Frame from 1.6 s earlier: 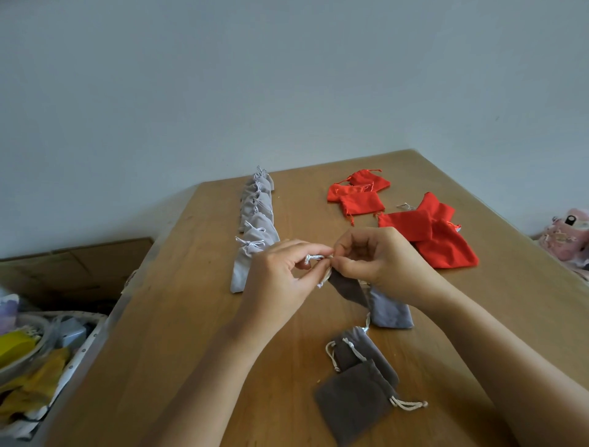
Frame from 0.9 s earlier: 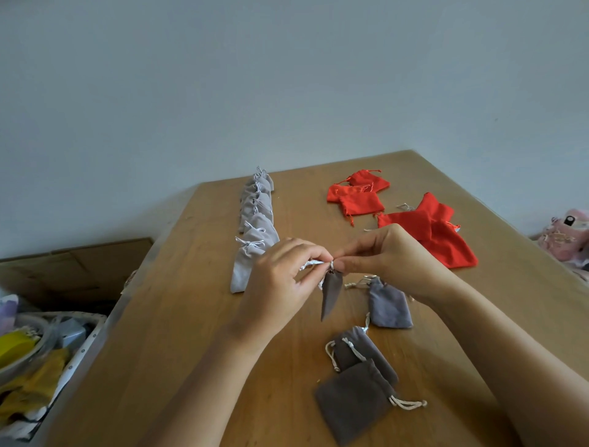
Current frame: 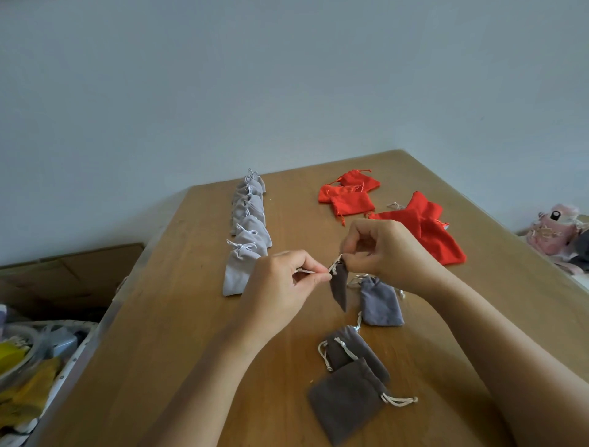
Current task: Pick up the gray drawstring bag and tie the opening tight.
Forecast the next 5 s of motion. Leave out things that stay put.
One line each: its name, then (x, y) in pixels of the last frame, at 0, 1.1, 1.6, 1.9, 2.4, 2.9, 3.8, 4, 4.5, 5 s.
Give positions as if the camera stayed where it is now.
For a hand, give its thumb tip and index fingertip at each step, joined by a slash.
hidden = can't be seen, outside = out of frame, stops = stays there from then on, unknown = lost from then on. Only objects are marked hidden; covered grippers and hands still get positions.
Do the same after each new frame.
small dark gray drawstring bag: (339, 286) (331, 279) (332, 278) (315, 289) (320, 298) (321, 300) (327, 299) (324, 299) (323, 294) (312, 284)
left hand: (329, 272)/(323, 272) (330, 267)/(315, 276) (329, 261)/(313, 277) (308, 247)/(308, 254) (306, 267)/(311, 275) (303, 263)/(302, 268) (319, 274)/(310, 269) (313, 265)/(310, 268) (306, 260)/(308, 269) (306, 258)/(303, 260)
right hand: (348, 262)/(351, 261) (336, 249)/(335, 251) (337, 252)/(336, 251) (323, 262)/(321, 261) (315, 265)/(308, 267) (311, 261)/(304, 265) (309, 263)/(308, 264) (310, 256)/(304, 260) (314, 264)/(312, 266) (304, 268)/(307, 261)

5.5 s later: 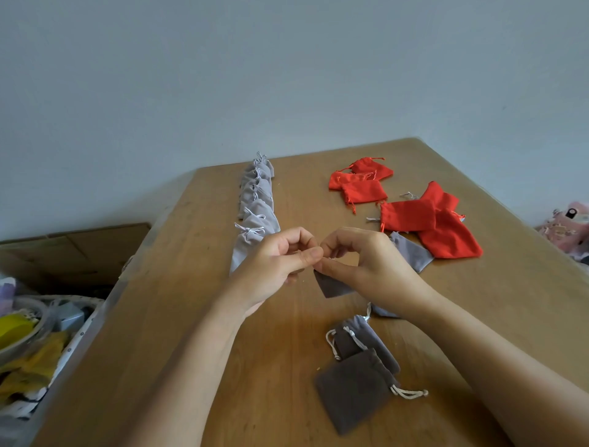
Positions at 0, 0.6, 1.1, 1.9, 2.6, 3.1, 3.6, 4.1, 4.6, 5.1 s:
small dark gray drawstring bag: (332, 284) (336, 275) (345, 276) (347, 278) (350, 279) (355, 275) (351, 283) (362, 286) (370, 298) (357, 304)
left hand: (323, 250)/(319, 256) (324, 249)/(317, 253) (320, 251)/(315, 258) (317, 258)/(315, 254) (321, 253)/(313, 245) (323, 250)/(328, 239) (324, 251)/(330, 249) (334, 245)/(335, 241) (343, 259)/(345, 251) (340, 259)/(333, 257)
right hand: (313, 262)/(318, 261) (315, 261)/(325, 259) (322, 256)/(333, 258) (317, 253)/(332, 261) (322, 257)/(324, 253) (323, 250)/(332, 258) (337, 250)/(330, 259) (350, 254)/(341, 255) (348, 260)/(336, 262) (341, 272)/(338, 273)

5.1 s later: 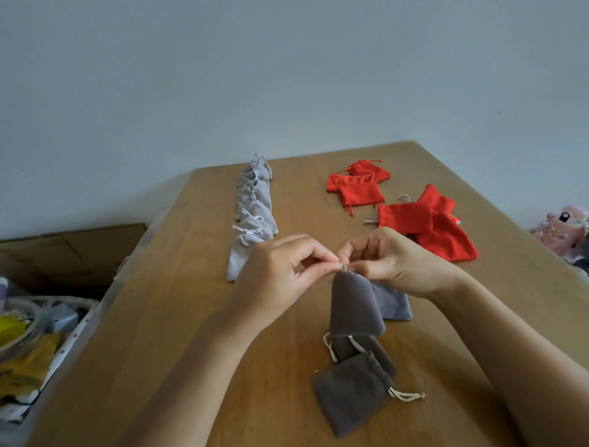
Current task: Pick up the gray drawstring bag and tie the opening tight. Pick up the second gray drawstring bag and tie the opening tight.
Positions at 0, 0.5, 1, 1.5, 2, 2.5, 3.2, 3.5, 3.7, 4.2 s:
small dark gray drawstring bag: (355, 306) (342, 287) (338, 272) (336, 270) (335, 279) (322, 271) (289, 194) (295, 168) (299, 163) (300, 163)
left hand: (339, 261)/(332, 259) (333, 264)/(333, 268) (325, 243)/(324, 249) (329, 243)/(323, 254) (324, 237)/(321, 244) (317, 230)/(330, 242) (281, 197)/(282, 199) (285, 171)/(286, 171) (286, 165)/(287, 166) (289, 168)/(288, 168)
right hand: (340, 275)/(337, 275) (345, 266)/(345, 260) (342, 247)/(350, 244) (351, 243)/(366, 242) (340, 256)/(375, 240) (340, 249)/(361, 242) (376, 212)/(369, 201) (363, 197)/(366, 178) (357, 196)/(361, 180) (357, 192)/(361, 178)

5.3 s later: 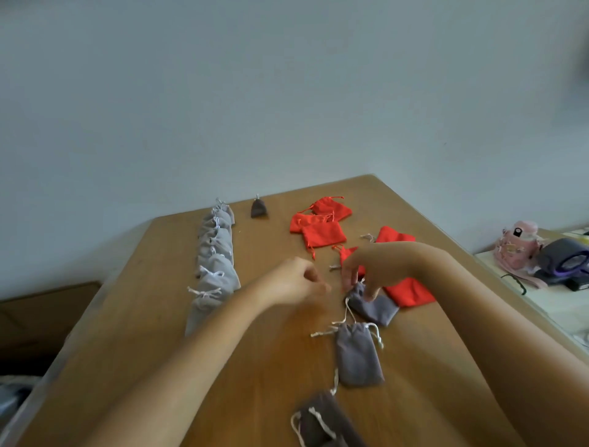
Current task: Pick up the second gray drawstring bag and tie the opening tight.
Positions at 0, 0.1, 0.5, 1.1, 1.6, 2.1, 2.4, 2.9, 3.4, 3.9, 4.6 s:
small dark gray drawstring bag: (374, 305) (374, 305) (346, 289) (289, 314) (290, 327) (284, 319) (290, 307) (289, 294) (304, 294) (311, 289) (300, 293)
left hand: (333, 288)/(323, 288) (338, 321)/(334, 316) (326, 325)/(329, 322) (271, 299)/(274, 293) (262, 300)/(269, 297) (236, 291)/(240, 286) (233, 294)/(234, 292) (239, 303)/(231, 306) (251, 311)/(252, 310) (255, 315)/(258, 317) (257, 302)/(256, 329)
right hand: (366, 299)/(346, 289) (372, 310)/(344, 291) (347, 291)/(355, 276) (279, 309)/(288, 298) (281, 328)/(287, 313) (288, 298)/(277, 285) (305, 282)/(294, 268) (315, 269)/(310, 260) (311, 269)/(313, 262) (333, 256)/(334, 250) (318, 265)/(317, 263)

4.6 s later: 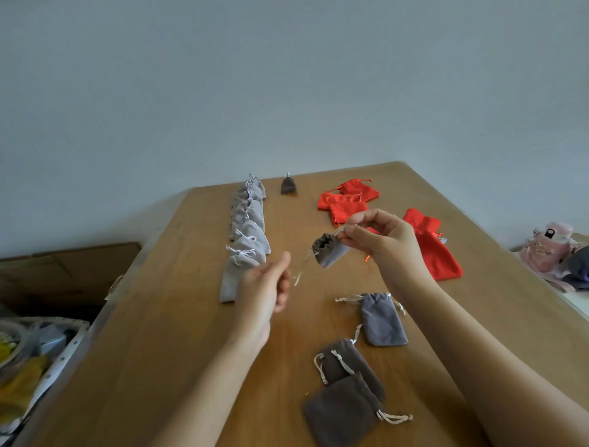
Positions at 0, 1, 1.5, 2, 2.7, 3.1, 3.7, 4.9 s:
small dark gray drawstring bag: (330, 251) (313, 262) (312, 278) (310, 289) (290, 269) (299, 256) (304, 275) (313, 281)
left hand: (292, 256)/(290, 277) (297, 252)/(306, 248) (311, 264)/(321, 252) (311, 263)/(327, 268) (265, 239)/(275, 235) (254, 235)/(264, 231) (274, 244)/(285, 241) (272, 241)/(290, 246)
right hand: (348, 229)/(348, 226) (319, 244)/(310, 242) (312, 261)/(301, 250) (308, 256)/(297, 255) (300, 284)/(301, 247) (314, 245)/(305, 260) (319, 241)/(306, 265) (326, 247)/(318, 246)

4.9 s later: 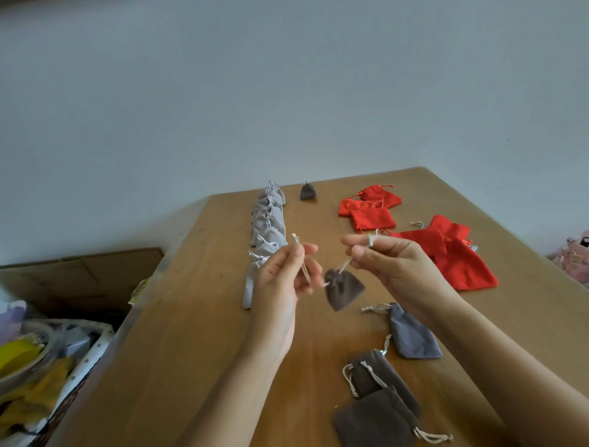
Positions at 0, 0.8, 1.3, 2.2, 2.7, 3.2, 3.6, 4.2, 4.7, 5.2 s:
small dark gray drawstring bag: (342, 288) (341, 336) (347, 320) (338, 308) (335, 306) (330, 296) (349, 302) (359, 304) (340, 318) (343, 297)
left hand: (300, 247)/(318, 252) (330, 285)/(333, 298) (339, 274)/(343, 298) (322, 269)/(332, 293) (322, 268)/(335, 292) (334, 274)/(335, 271) (351, 293)/(348, 285) (339, 283)/(341, 271) (325, 275)/(330, 266) (318, 256)/(321, 249)
right hand: (355, 254)/(346, 253) (327, 290)/(325, 266) (331, 278)/(333, 275) (330, 276)/(317, 261) (339, 267)/(333, 270) (346, 279)/(340, 281) (345, 278)/(331, 267) (347, 287)/(349, 269) (330, 284)/(322, 277) (341, 259)/(337, 272)

